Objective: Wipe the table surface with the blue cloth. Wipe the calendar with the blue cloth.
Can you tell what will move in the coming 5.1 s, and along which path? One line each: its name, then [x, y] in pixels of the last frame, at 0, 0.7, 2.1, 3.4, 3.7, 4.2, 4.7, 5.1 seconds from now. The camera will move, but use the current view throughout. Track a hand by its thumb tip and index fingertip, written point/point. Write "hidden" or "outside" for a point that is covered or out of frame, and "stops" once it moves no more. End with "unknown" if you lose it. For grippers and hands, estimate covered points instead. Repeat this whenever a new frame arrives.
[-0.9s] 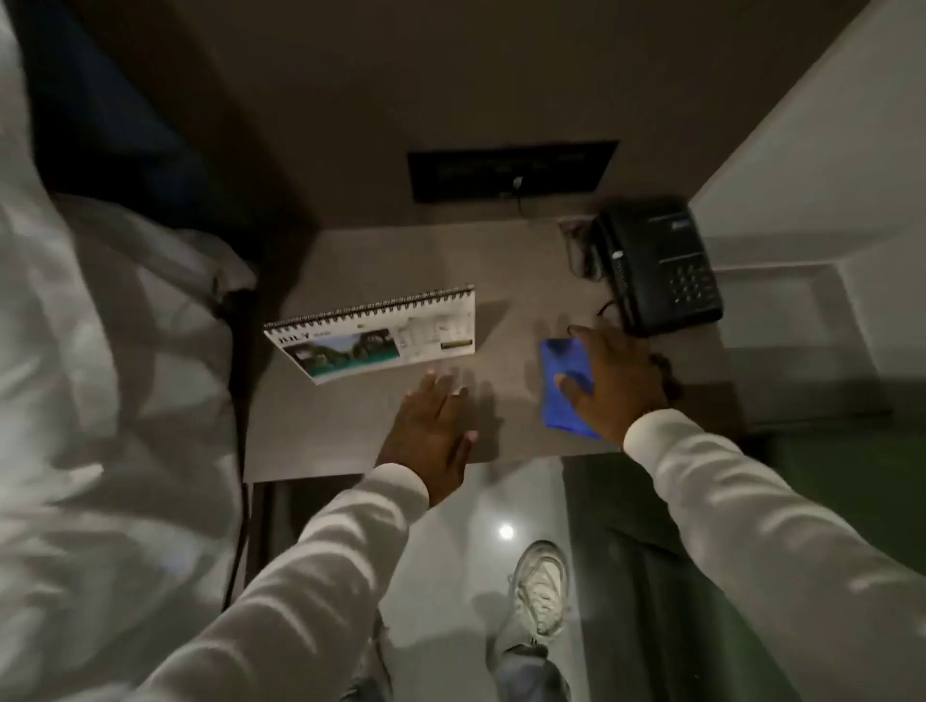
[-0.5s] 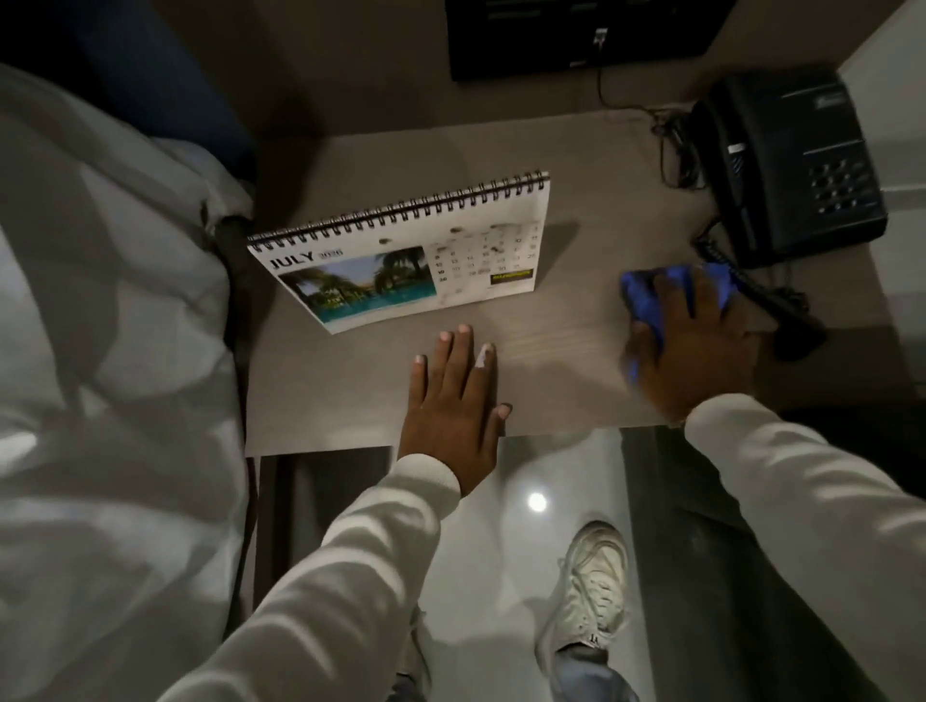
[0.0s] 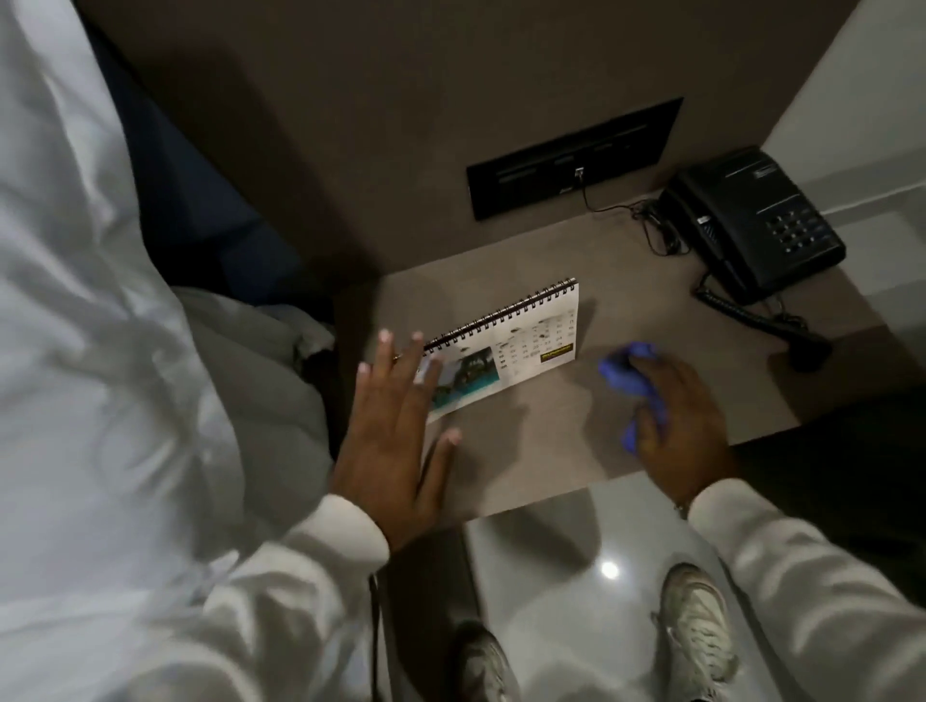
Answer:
blue cloth: [634, 388] [495, 380] [538, 342] [520, 354] [531, 358] [529, 345] [473, 428] [648, 384]
spiral-bound desk calendar: [492, 355] [485, 373] [481, 370] [488, 366] [484, 365] [486, 360] [502, 349] [495, 347]
left hand: [459, 426]/[439, 350] [464, 400]/[480, 297] [466, 395]/[493, 304] [463, 393]/[494, 311] [464, 392]/[496, 309] [463, 385]/[492, 305] [463, 374]/[487, 302] [467, 374]/[482, 303]
right hand: [648, 408]/[641, 363] [481, 391]/[485, 347] [537, 340]/[574, 321] [514, 344]/[544, 325] [537, 350]/[567, 331] [537, 338]/[571, 323] [491, 401]/[485, 397] [660, 374]/[654, 344]

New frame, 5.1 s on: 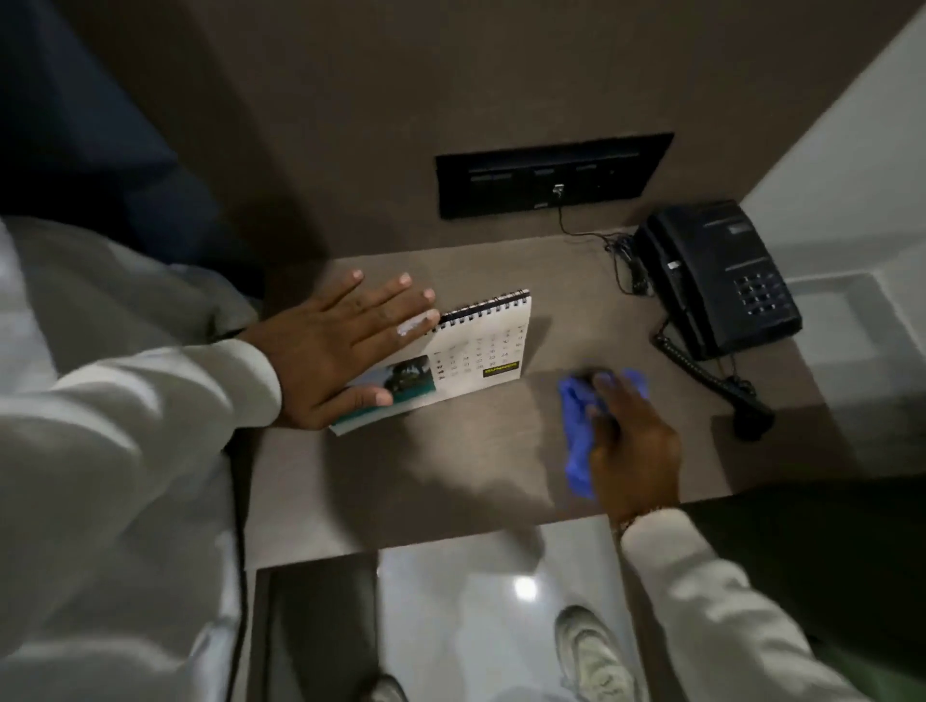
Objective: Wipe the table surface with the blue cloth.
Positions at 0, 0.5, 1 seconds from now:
spiral-bound desk calendar: [431, 362] [418, 363] [406, 261]
left hand: [392, 388]/[425, 310] [257, 355]/[298, 371] [264, 194]/[309, 254]
right hand: [604, 420]/[604, 387] [563, 307]/[580, 285] [505, 189]/[524, 198]

